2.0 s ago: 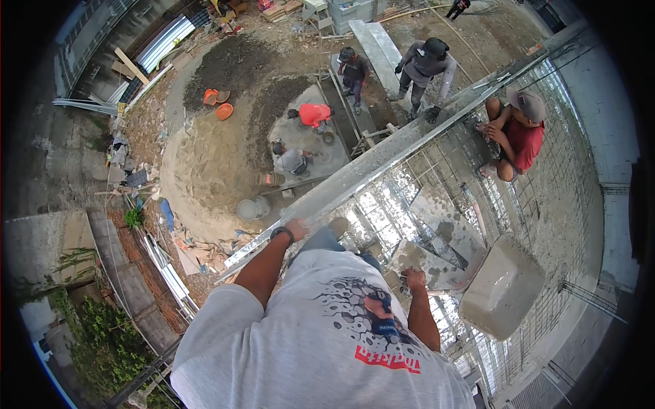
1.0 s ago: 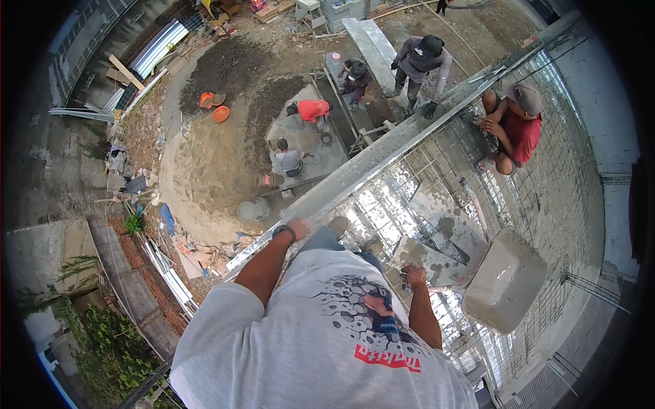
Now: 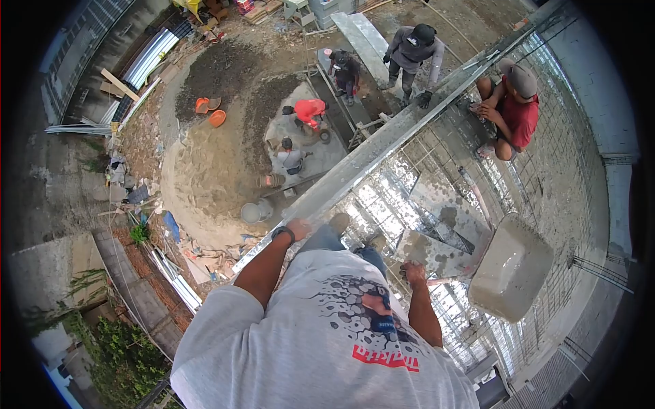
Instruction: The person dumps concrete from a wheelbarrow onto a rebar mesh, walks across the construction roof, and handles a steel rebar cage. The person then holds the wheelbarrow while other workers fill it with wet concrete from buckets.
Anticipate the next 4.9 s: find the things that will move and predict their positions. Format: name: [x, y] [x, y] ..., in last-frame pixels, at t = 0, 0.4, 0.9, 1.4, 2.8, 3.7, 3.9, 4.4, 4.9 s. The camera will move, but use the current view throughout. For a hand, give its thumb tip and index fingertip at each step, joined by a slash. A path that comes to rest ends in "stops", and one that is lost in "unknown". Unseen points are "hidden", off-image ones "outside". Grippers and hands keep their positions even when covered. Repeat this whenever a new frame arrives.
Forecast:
left hand: [312, 230]/[308, 227] [313, 227]/[310, 225] [317, 230]/[311, 227] [315, 229]/[313, 229] [313, 233]/[310, 227] [321, 210]/[323, 206] [356, 206]/[356, 203] [432, 290]/[430, 282] [434, 287]/[433, 283]
right hand: [405, 261]/[403, 263] [405, 264]/[403, 265] [408, 263]/[406, 264] [409, 264]/[407, 266] [406, 264]/[405, 265] [407, 291]/[406, 293] [396, 306]/[393, 307] [419, 326]/[416, 328] [421, 316]/[417, 318]

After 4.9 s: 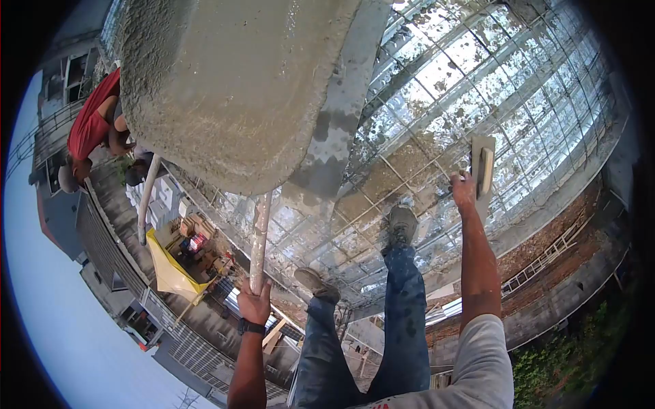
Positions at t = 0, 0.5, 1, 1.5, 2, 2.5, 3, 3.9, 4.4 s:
cement-coated wheelbarrow: [233, 72] [219, 30] [162, 58] [140, 86] [127, 92] [108, 128] [103, 160] [98, 243] [93, 279]
left hand: [270, 282]/[259, 286] [254, 289]/[251, 284] [248, 318]/[250, 307] [255, 316]/[259, 308] [261, 326]/[264, 313] [257, 320]/[262, 313] [258, 319]/[260, 312] [259, 324]/[264, 318] [257, 329]/[261, 322]
right hand: [451, 174]/[459, 173] [249, 267]/[256, 268] [253, 248]/[264, 245] [246, 257]/[264, 253] [261, 255]/[278, 252] [251, 256]/[261, 256] [261, 254]/[273, 252] [253, 278]/[259, 277] [249, 275]/[256, 278]

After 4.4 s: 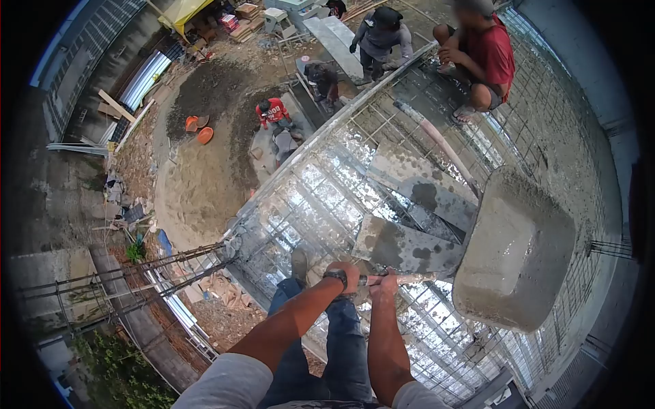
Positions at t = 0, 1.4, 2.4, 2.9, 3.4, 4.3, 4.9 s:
cement-coated wheelbarrow: [513, 249] [486, 306] stops
left hand: [351, 283]/[349, 279] [163, 293]/[172, 301] [100, 307]/[96, 310] [106, 305]/[100, 309] [105, 307]/[100, 309] [102, 307]/[94, 308] [107, 307]/[98, 309]
right hand: [391, 267]/[387, 269] [50, 290]/[61, 281] [52, 290]/[66, 286] [51, 290]/[62, 290] [53, 289]/[65, 290] stops

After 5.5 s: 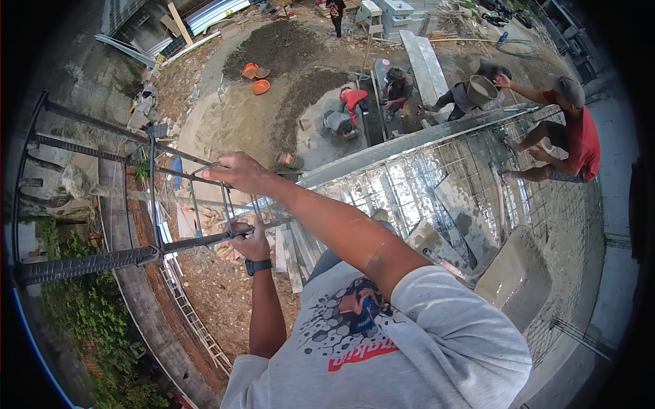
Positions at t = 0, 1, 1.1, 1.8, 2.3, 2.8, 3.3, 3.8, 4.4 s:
right hand: [208, 175]/[227, 182] [208, 176]/[222, 182] [208, 175]/[224, 183] [205, 175]/[225, 183] [206, 175]/[228, 183] [251, 178]/[264, 175] [460, 265]/[456, 275] [443, 166]/[431, 191] [426, 195]/[405, 218]

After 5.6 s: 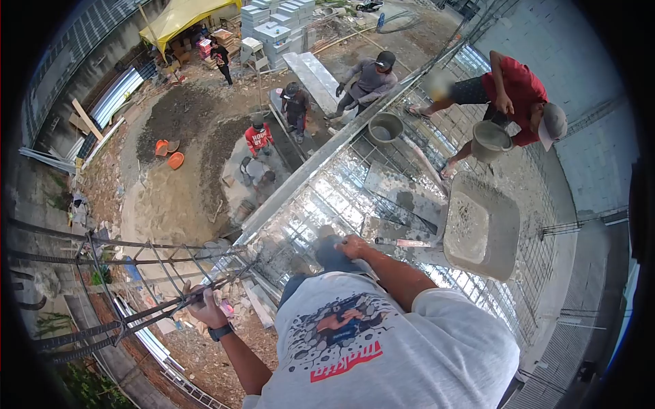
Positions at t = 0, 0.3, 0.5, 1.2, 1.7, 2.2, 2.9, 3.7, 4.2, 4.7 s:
left hand: [204, 289]/[190, 283] [171, 299]/[179, 286] [165, 272]/[176, 267] [174, 269]/[185, 268] [173, 268]/[184, 268] [173, 268]/[184, 268] [172, 269]/[182, 269] [171, 272]/[182, 268] [212, 300]/[219, 302] [268, 226]/[267, 230]
right hand: [335, 247]/[344, 245] [355, 243]/[365, 251] [346, 240]/[355, 246] [350, 242]/[356, 245] [343, 240]/[350, 247] [340, 240]/[347, 247] [341, 237]/[349, 242] [342, 238]/[351, 242] [360, 231]/[365, 240] [394, 218]/[395, 229]

